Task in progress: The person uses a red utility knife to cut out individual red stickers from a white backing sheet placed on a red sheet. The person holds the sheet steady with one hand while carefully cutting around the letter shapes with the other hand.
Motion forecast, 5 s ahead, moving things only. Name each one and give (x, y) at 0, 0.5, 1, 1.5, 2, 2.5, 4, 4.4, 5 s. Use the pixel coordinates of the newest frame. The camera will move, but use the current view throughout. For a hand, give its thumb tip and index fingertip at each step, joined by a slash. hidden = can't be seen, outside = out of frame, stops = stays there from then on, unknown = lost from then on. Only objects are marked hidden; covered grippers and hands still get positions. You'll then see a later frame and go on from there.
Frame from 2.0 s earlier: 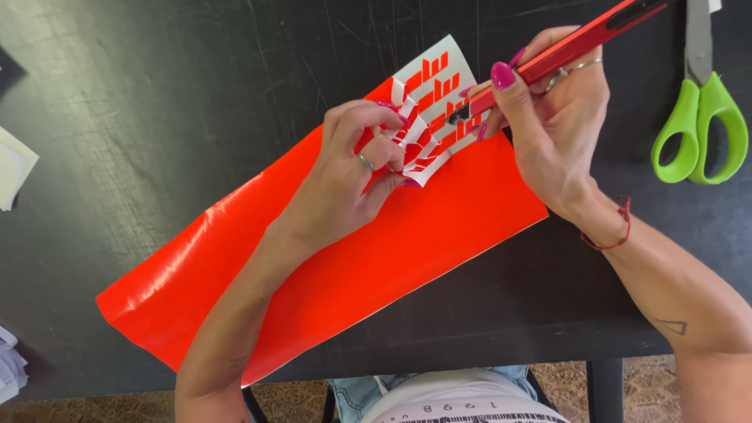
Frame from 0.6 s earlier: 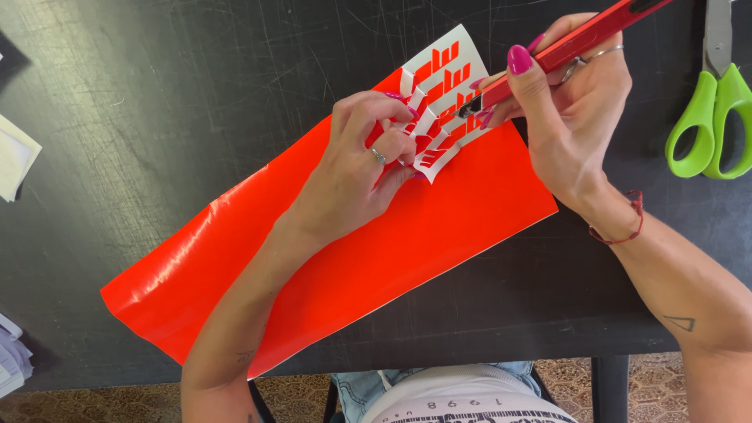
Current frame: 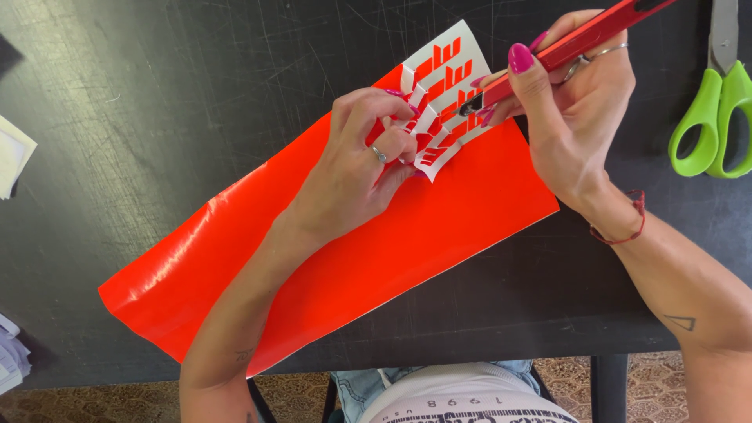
red utility knife: (568, 48) (564, 48) (574, 51) (561, 52) (559, 55) (547, 57) (547, 67) (547, 69) (553, 65)
right hand: (519, 49)/(547, 46) (514, 49)/(543, 47) (523, 48)/(550, 44) (515, 50)/(546, 46) (522, 49)/(548, 46) (513, 48)/(545, 46) (521, 59)/(547, 67) (519, 53)/(537, 81) (522, 49)/(530, 81)

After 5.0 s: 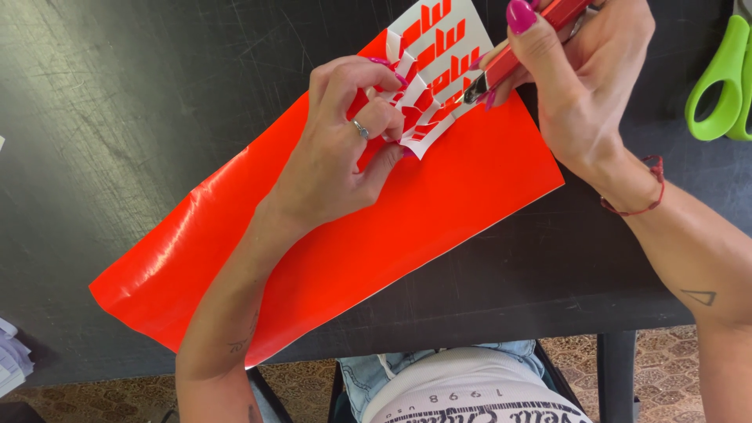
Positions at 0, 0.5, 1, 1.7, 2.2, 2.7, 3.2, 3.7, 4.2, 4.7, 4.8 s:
red utility knife: (555, 16) (543, 21) outside outside outside outside outside outside outside outside outside
red vinyl sticker sheet with white backing: (337, 202) (337, 202) (315, 209) (317, 202) (319, 200) (318, 202) stops
left hand: (417, 143)/(396, 122) (415, 142)/(394, 127) (406, 123)/(404, 98) (410, 128)/(398, 107) stops
right hand: outside/(529, 38) (502, 18)/(537, 27) outside outside outside outside outside outside outside outside outside

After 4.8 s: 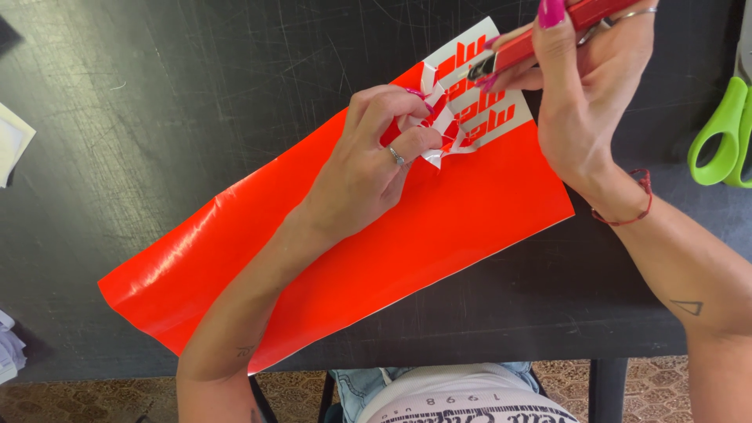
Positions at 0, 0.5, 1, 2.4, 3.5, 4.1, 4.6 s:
red utility knife: (576, 18) (570, 20) (560, 16) (564, 14) (520, 63) (532, 74) (545, 85)
red vinyl sticker sheet with white backing: (347, 221) (345, 220) (343, 220) (340, 221) (358, 227) (347, 240) (343, 224)
left hand: (439, 156)/(434, 138) (441, 155)/(432, 138) (440, 158)/(436, 136) (438, 156)/(432, 139) (427, 151)/(410, 139) (422, 165)/(407, 159) (426, 164)/(402, 156)
right hand: (550, 11)/(576, 3) (546, 11)/(577, 4) (527, 1)/(561, 7) (534, 0)/(563, 9) (543, 37)/(523, 67) unknown

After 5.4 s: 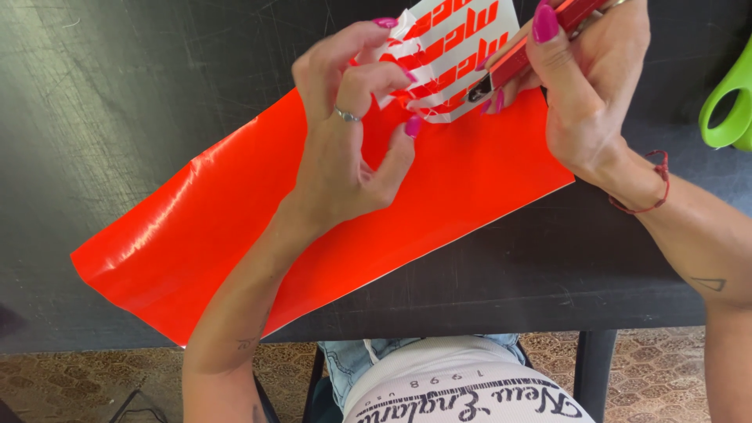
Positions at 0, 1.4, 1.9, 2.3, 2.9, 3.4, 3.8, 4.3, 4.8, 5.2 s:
red utility knife: (566, 16) (557, 24) (559, 22) (553, 32) (542, 39) (538, 47) (532, 52) (541, 40) (540, 44) (538, 45)
left hand: (412, 117)/(399, 81) (400, 105)/(393, 86) (399, 107)/(391, 83) (407, 105)/(399, 77) (412, 105)/(398, 75) (398, 101)/(395, 73) (394, 103)/(399, 73) (405, 105)/(403, 73) (403, 105)/(399, 74) (382, 113)/(397, 74)
right hand: (541, 13)/(561, 10) (532, 18)/(547, 16) (535, 16)/(553, 17) (537, 22)/(541, 19) (524, 32)/(529, 39) (542, 20)/(542, 15) (530, 23)/(527, 38) (521, 43)/(537, 19) (513, 50)/(516, 95) (513, 50)/(528, 73)

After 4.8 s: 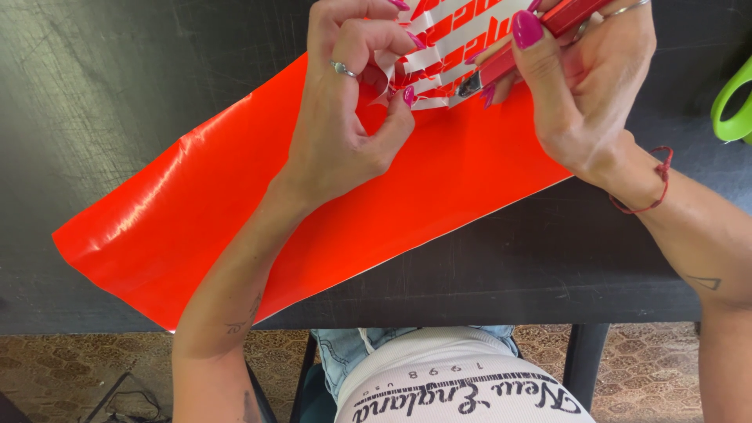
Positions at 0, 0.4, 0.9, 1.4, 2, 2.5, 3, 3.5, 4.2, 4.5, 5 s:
red utility knife: (559, 20) (558, 21) (549, 14) (562, 2) outside outside outside outside outside outside outside
red vinyl sticker sheet with white backing: (328, 169) (327, 170) (328, 169) (324, 169) (310, 172) (312, 172) (313, 172) (314, 172) (316, 170) (311, 171) (307, 171)
left hand: (409, 82)/(408, 47) (387, 90)/(406, 46) (387, 91)/(403, 48) (388, 88)/(406, 45) (393, 79)/(396, 41) (397, 82)/(400, 45) (399, 84)/(405, 44) (391, 73)/(392, 49) (390, 79)/(387, 52) (393, 74)/(383, 50) (392, 72)/(381, 46)
right hand: (530, 26)/(529, 76) (531, 25)/(544, 53) outside outside outside outside outside outside outside outside outside

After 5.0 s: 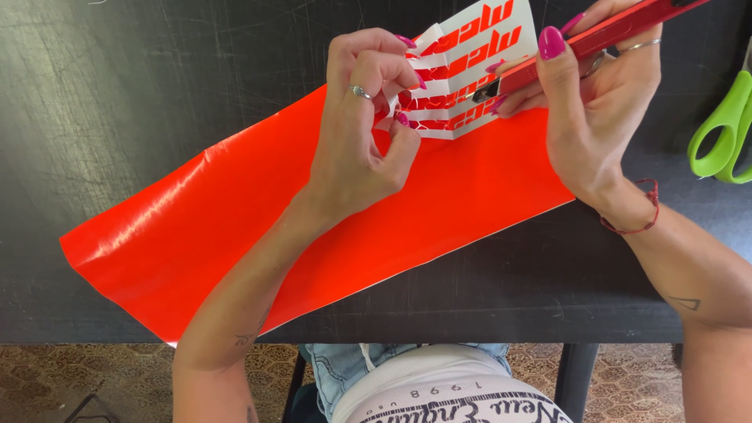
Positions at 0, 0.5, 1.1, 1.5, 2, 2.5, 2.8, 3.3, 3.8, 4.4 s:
red utility knife: (587, 42) (604, 21) outside outside outside outside (562, 1) outside outside outside
red vinyl sticker sheet with white backing: (335, 187) (331, 195) (345, 167) (345, 168) (348, 168) (346, 170) (344, 171) (338, 176) (336, 176) (331, 180)
left hand: (419, 103)/(414, 81) (422, 113)/(421, 89) (419, 110)/(414, 91) (418, 104)/(413, 93) (418, 98)/(410, 89) (415, 100)/(410, 91) (418, 100)/(408, 92) (414, 101)/(402, 96) (411, 102)/(399, 97) (401, 114)/(393, 100)
right hand: (553, 33)/(582, 38) outside outside outside outside outside outside/(559, 0) outside outside outside

